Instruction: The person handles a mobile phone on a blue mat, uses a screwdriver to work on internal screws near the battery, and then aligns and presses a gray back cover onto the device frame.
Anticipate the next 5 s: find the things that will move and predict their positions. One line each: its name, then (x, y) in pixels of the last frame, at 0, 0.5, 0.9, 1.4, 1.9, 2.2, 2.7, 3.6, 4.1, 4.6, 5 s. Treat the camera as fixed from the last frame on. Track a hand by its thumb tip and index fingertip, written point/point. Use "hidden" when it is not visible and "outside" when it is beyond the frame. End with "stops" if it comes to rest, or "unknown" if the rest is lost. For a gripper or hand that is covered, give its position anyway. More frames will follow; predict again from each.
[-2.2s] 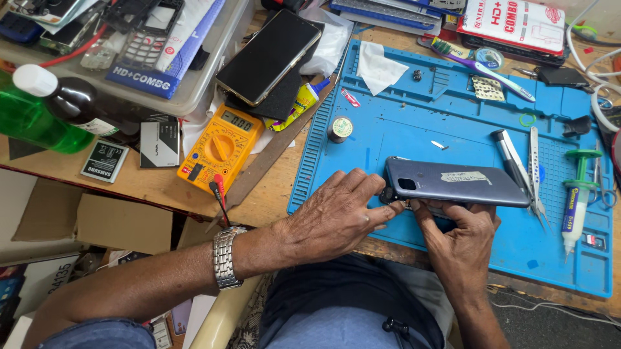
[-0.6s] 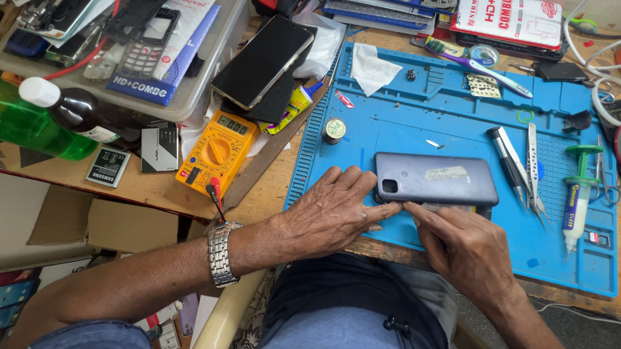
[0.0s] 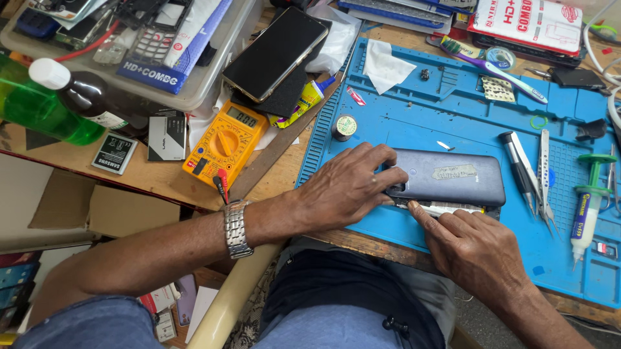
gray-blue phone back cover: (444, 177) (445, 180) (445, 180) (445, 180) (445, 180) (445, 180) (447, 181) (447, 182) (449, 186) (462, 186) (463, 181)
left hand: (386, 203)/(403, 179) (381, 220)/(401, 209) (373, 228)/(400, 210) (376, 222)/(405, 206) (379, 220)/(402, 210) (376, 212)/(403, 201) (396, 205)/(421, 168) (373, 221)/(405, 206) (382, 209)/(395, 179) (400, 189)/(421, 157) (411, 175)/(414, 166)
right hand: (428, 232)/(412, 206) (428, 239)/(412, 206) (430, 236)/(412, 206) (435, 234)/(420, 201) (428, 236)/(412, 209) (422, 240)/(410, 206) (415, 242)/(412, 209) (462, 204)/(469, 161) (467, 220)/(453, 165) (483, 209)/(453, 176) (484, 189)/(487, 175)

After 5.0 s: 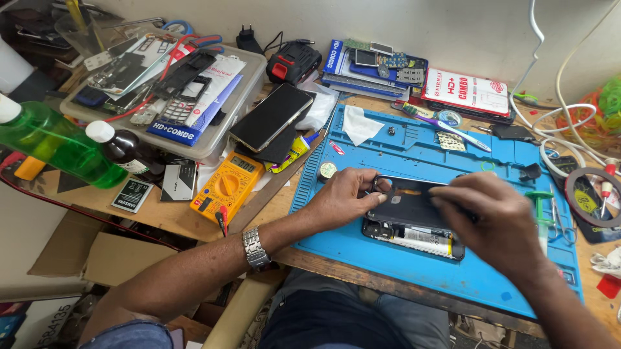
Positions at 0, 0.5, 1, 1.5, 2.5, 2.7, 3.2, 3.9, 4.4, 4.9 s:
gray-blue phone back cover: (427, 204) (420, 208) (434, 197) (439, 192) (441, 204) (441, 209) (429, 204) stops
opened phone body with exposed battery: (414, 236) (414, 236) (414, 236) (414, 236) (414, 236) (414, 236) (409, 226) stops
left hand: (383, 198)/(386, 192) (384, 199)/(388, 195) (386, 195)/(394, 185) (388, 194)/(398, 183) (379, 200)/(388, 190) (377, 204)/(386, 190) (365, 209)/(379, 192) (358, 243)/(377, 224) (364, 248)/(379, 226) (360, 244)/(381, 225)
right hand: (440, 206)/(438, 193) (412, 204)/(411, 190) (407, 211)/(411, 205) (426, 207)/(416, 206) (409, 217)/(403, 214) (402, 227)/(402, 218) (392, 230)/(399, 224) (392, 234)/(398, 233) (392, 236)/(400, 233) (392, 236)/(407, 244)

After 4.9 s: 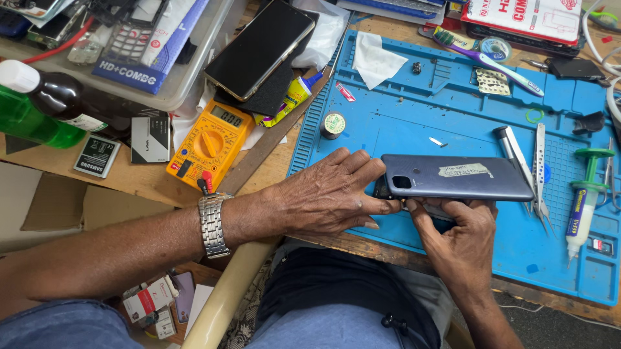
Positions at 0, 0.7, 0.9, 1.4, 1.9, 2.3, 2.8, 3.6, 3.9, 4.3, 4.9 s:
gray-blue phone back cover: (457, 177) (458, 179) (458, 179) (459, 181) (458, 180) (457, 179) (458, 180) (467, 193) (471, 187) (465, 194) (463, 190)
opened phone body with exposed battery: (436, 204) (436, 203) (435, 203) (435, 204) (434, 204) (434, 205) (435, 205) (438, 187) (433, 203) (433, 209) (433, 209)
left hand: (374, 229)/(401, 207) (372, 239)/(395, 215) (373, 243)/(393, 215) (372, 240)/(396, 207) (378, 238)/(404, 206) (370, 233)/(398, 208) (370, 234)/(401, 204) (370, 235)/(393, 207) (398, 213)/(424, 166) (395, 189)/(426, 170) (391, 184)/(418, 162)
right hand: (409, 210)/(426, 218) (408, 211)/(423, 208) (409, 211)/(423, 211) (410, 212)/(424, 213) (409, 213)/(423, 215) (408, 213)/(426, 219) (410, 210)/(424, 208) (433, 226)/(449, 221) (444, 221)/(457, 212) (510, 187)/(509, 171) (447, 147)/(454, 146)

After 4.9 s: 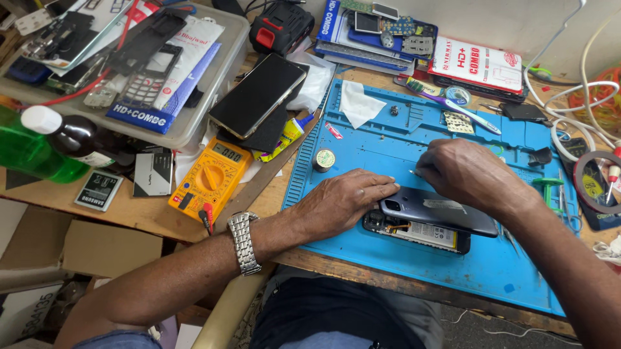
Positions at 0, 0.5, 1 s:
small silver metal piece: (412, 173) (431, 154) (406, 245)
right hand: (421, 174)/(428, 173) (434, 163)/(437, 154) (410, 248)/(409, 238)

